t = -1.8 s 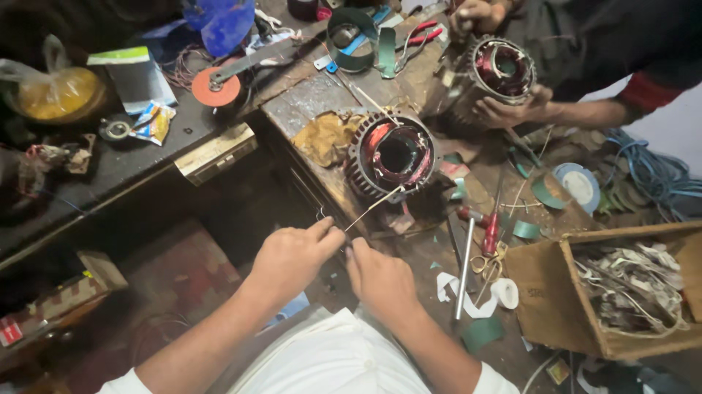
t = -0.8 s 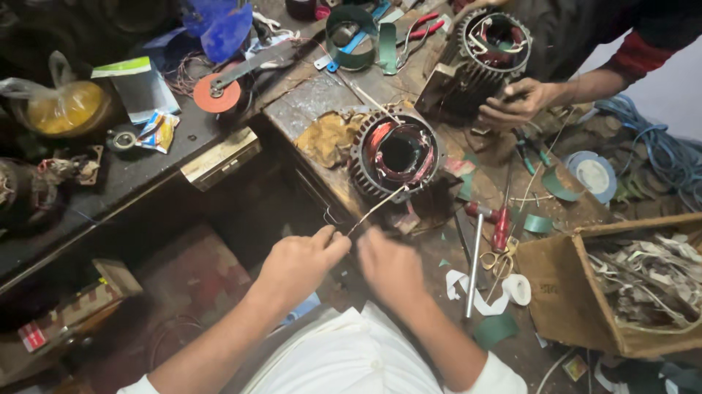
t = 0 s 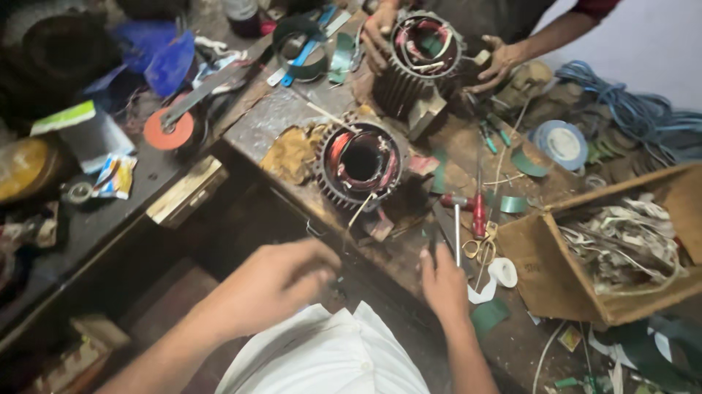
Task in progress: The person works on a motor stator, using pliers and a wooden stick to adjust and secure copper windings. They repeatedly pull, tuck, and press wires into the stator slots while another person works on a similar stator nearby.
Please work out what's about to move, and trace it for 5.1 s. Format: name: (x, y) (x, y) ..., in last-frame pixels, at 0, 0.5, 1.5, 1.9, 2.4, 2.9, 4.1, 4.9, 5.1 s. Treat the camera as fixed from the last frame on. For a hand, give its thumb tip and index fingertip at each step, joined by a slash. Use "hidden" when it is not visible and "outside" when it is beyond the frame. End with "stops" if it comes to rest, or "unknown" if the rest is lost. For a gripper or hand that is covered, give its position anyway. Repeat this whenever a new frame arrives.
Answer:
left hand: (322, 280)/(334, 265) (308, 129)/(328, 121) (310, 140)/(306, 129) (320, 167)/(310, 163) (336, 205)/(340, 193) (375, 193)/(376, 175) (352, 173)/(367, 164) stops
right hand: (424, 251)/(426, 250) (393, 237)/(407, 208) (426, 179)/(422, 140) (431, 163)/(432, 130) (437, 175)/(417, 178) (382, 215)/(377, 215) (352, 186)/(361, 167) (370, 190)/(372, 196) (373, 207)/(368, 211)

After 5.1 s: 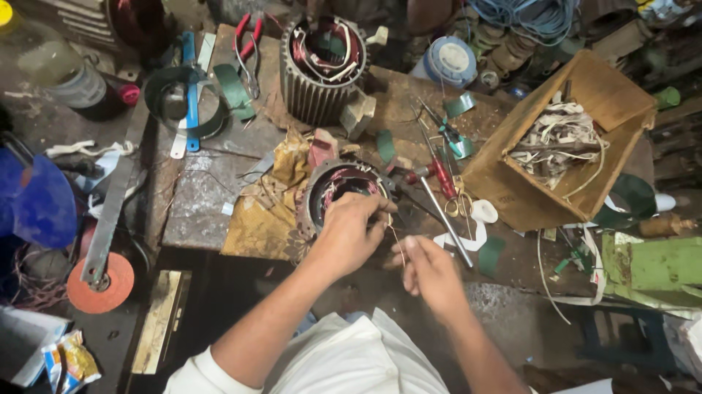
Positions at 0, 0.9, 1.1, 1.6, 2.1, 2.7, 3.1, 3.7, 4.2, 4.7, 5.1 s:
green-handled long-nose pliers: (449, 132) (449, 132) (449, 132) (449, 132) (449, 132) (449, 132) (442, 124) (454, 112) (407, 221) (385, 208) (385, 215)
left hand: (383, 221)/(390, 209) (385, 221)/(392, 209) (384, 221)/(391, 207) (383, 222)/(391, 208) (385, 224)/(393, 206) (393, 227)/(401, 209) (423, 259)/(423, 237) (429, 234)/(431, 223) (428, 247)/(418, 241) (423, 251)/(415, 241) (413, 246)/(410, 237)
right hand: (412, 241)/(404, 243) (405, 227)/(392, 238) (410, 246)/(406, 241) (411, 245)/(412, 240) (416, 243)/(411, 241) (444, 194)/(445, 188) (452, 121)/(467, 106) (482, 125)/(494, 121) (452, 256)/(454, 248) (434, 247)/(429, 244) (422, 250)/(418, 239)

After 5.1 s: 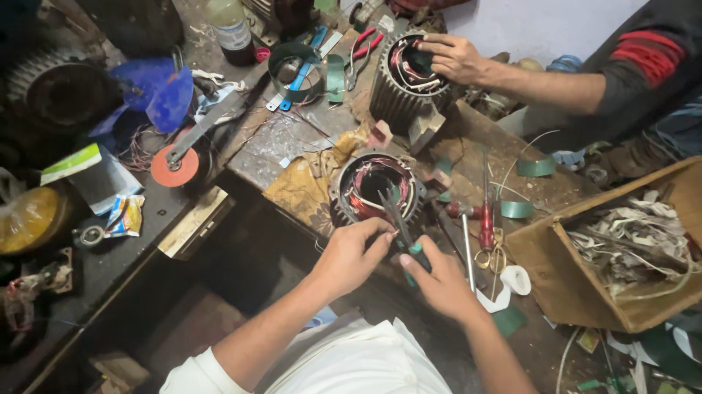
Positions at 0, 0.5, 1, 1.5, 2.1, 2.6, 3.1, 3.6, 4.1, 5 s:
green-handled long-nose pliers: (406, 239) (402, 239) (407, 284) (426, 317) (432, 313) (445, 383) (468, 349) (473, 220) (482, 247) (334, 271)
red-handled pliers: (360, 53) (360, 53) (360, 53) (360, 53) (360, 53) (360, 53) (306, 24) (364, 283) (450, 299) (458, 310)
left hand: (389, 237)/(392, 231) (366, 232)/(379, 216) (371, 223)/(386, 206) (327, 224)/(339, 216) (295, 86)/(290, 82) (346, 46)/(336, 37) outside (357, 220)/(364, 187) (472, 256)/(458, 221) (339, 285)/(347, 261)
right hand: (405, 259)/(408, 250) (392, 248)/(403, 258) (403, 289)/(413, 289) (418, 325)/(426, 326) (420, 316)/(426, 321) (433, 366)/(436, 375) (454, 345)/(475, 350) (463, 298)/(443, 253) (451, 332)/(445, 314) (458, 322)/(455, 321)

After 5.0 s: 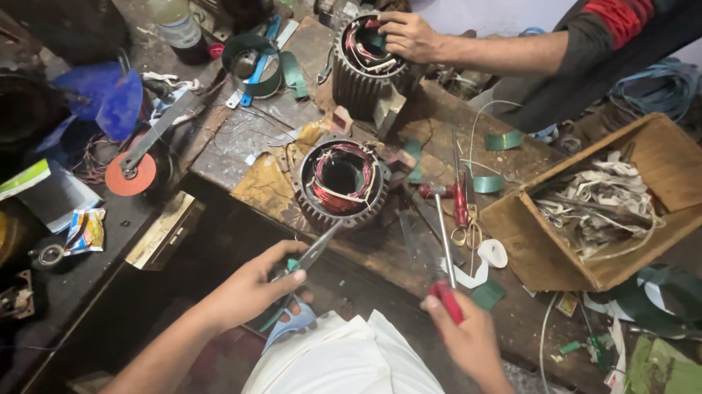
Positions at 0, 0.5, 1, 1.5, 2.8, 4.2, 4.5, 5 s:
green-handled long-nose pliers: (302, 263) (319, 231) (323, 225) (327, 225) stops
red-handled pliers: (439, 290) (406, 270) (400, 266) (389, 255) (390, 246) (388, 253) (391, 266) (388, 250)
left hand: (304, 276)/(312, 251) (318, 248)/(324, 217) (319, 240)/(324, 212) (321, 239)/(315, 221) (320, 232)/(307, 224) stops
right hand: (434, 301)/(432, 300) (398, 291)/(402, 288) (393, 287)/(400, 284) (384, 275)/(395, 275) (388, 269)/(398, 242) (383, 273)/(392, 247) (388, 266)/(389, 256) (384, 269)/(398, 263)

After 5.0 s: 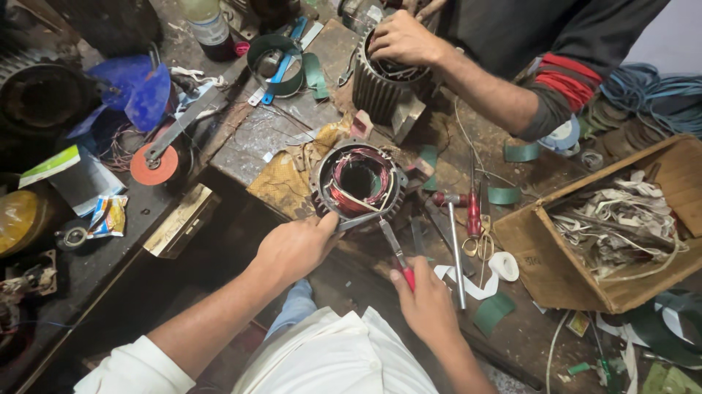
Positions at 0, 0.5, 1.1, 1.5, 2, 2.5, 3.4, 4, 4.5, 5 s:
green-handled long-nose pliers: (343, 225) (325, 236) (257, 158) (263, 138) stops
red-handled pliers: (399, 256) (442, 271) (461, 228) (462, 233) (463, 239) stops
left hand: (339, 236)/(325, 228) (317, 251)/(305, 240) (260, 168)/(241, 142) (329, 199)/(323, 176) (343, 213)/(352, 199) (352, 218)/(352, 198) (365, 200)/(360, 195) (368, 196)/(356, 194) (361, 199)/(356, 188) (354, 203)/(353, 194)
right hand: (395, 275)/(409, 270) (436, 284)/(443, 277) (452, 240)/(466, 226) (437, 183)/(443, 167) (415, 195)/(421, 178) (363, 209)/(361, 191) (383, 201)/(382, 197) (380, 203)/(380, 198) (377, 204)/(382, 195) (369, 205)/(373, 199)

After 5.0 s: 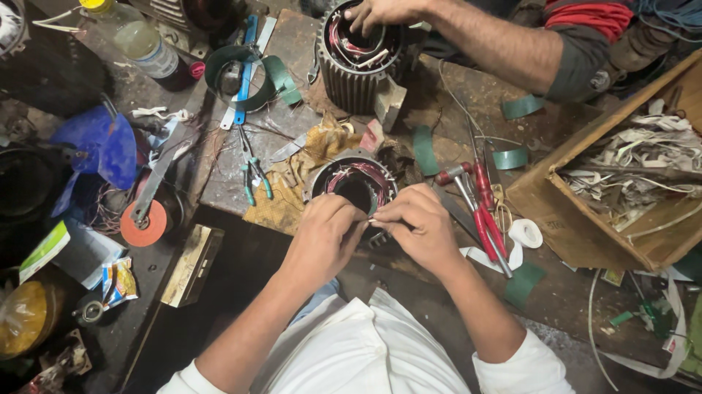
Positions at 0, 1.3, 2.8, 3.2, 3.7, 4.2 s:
left hand: (364, 228)/(361, 220) (373, 235)/(373, 226) (352, 216)/(358, 198) (352, 210)/(358, 196) (361, 214)/(367, 199) (365, 214)/(361, 202)
right hand: (380, 223)/(382, 217) (399, 219)/(403, 208) (386, 243)/(389, 232) (395, 230)/(396, 217) (380, 218)/(382, 203) (389, 241)/(387, 222)

